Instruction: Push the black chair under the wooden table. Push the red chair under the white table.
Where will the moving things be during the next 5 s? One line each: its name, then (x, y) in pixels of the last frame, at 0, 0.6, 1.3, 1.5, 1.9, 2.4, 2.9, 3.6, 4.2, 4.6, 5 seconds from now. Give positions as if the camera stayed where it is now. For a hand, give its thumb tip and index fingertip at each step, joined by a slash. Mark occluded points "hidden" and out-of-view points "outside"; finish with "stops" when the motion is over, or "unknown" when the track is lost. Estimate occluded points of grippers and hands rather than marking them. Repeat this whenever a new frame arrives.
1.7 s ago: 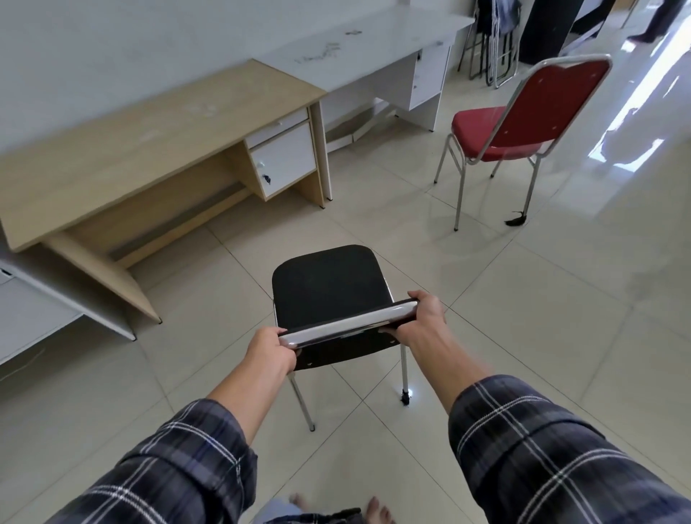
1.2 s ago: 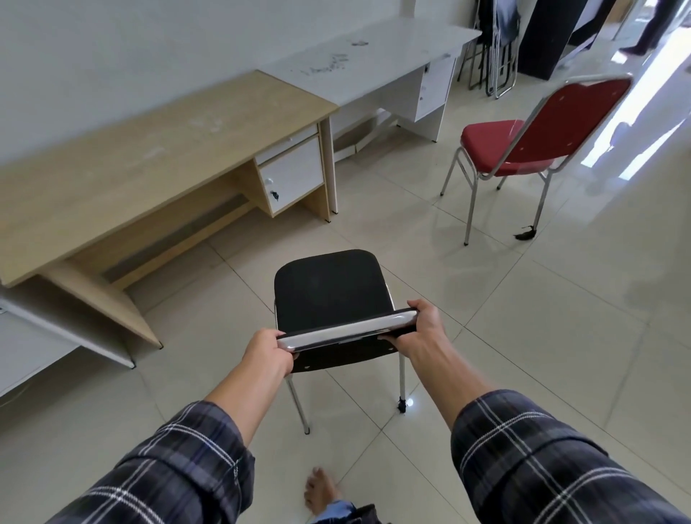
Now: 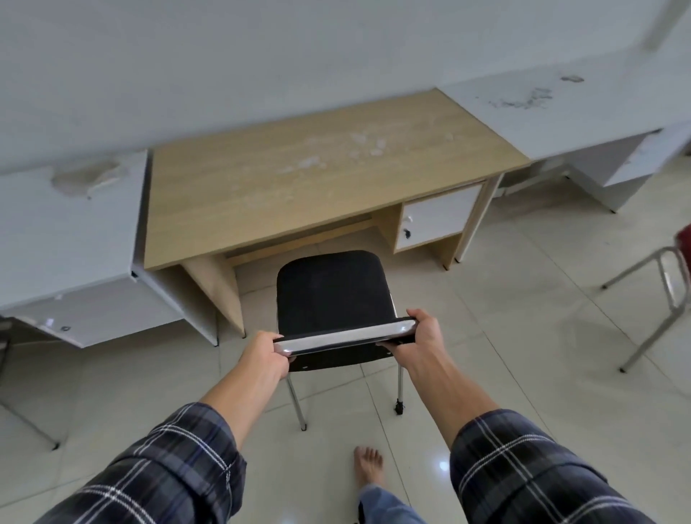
black chair with metal frame: (338, 320) (300, 293) (293, 293) (295, 291) (297, 288) (304, 255) stops
red chair with metal frame: (678, 265) (678, 265) (678, 265) (678, 265) (678, 265) (678, 265) (678, 265) (678, 265) (678, 265) (678, 265) outside
left hand: (286, 339)/(285, 340) (240, 273)/(239, 271) (218, 241)/(215, 239) (216, 240)/(214, 238) (200, 238)/(211, 250) (364, 272)/(338, 255) (637, 376)/(613, 316) outside outside outside outside
right hand: (399, 314)/(400, 320) (334, 238)/(337, 246) (303, 213)/(305, 220) (304, 211)/(305, 218) (311, 213)/(316, 228) (406, 297)/(440, 283) (684, 433)/outside outside outside outside outside

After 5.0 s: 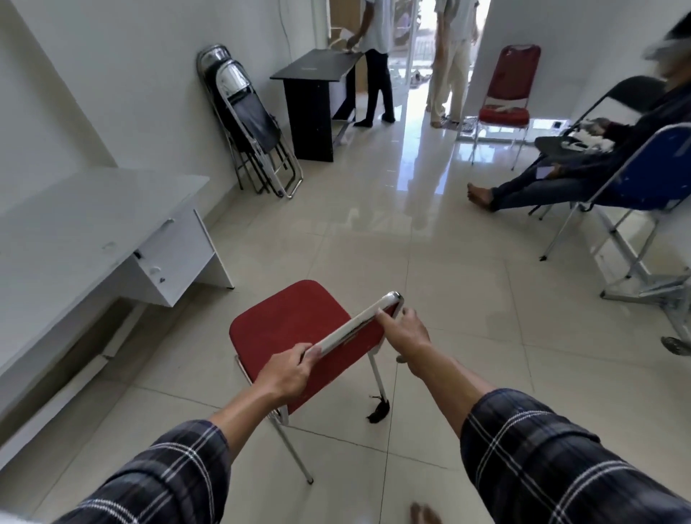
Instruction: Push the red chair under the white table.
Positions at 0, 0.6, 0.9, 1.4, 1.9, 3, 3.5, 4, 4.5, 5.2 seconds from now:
red chair with metal frame: (313, 344) (305, 347) (301, 348) (261, 369) (211, 400) (175, 414) (138, 422) (93, 425) (71, 436) (59, 441)
left hand: (320, 346)/(313, 357) (314, 361)/(317, 349) (303, 362)/(313, 359) (257, 394)/(267, 387) (197, 427)/(198, 419) (125, 455)/(131, 450) (66, 456)/(67, 453) outside outside outside
right hand: (374, 309)/(396, 314) (360, 302)/(360, 311) (359, 305)/(362, 303) (309, 319)/(309, 317) (238, 344)/(244, 347) (184, 355)/(189, 355) (128, 357)/(133, 357) (56, 347)/(63, 347) outside/(5, 337) outside

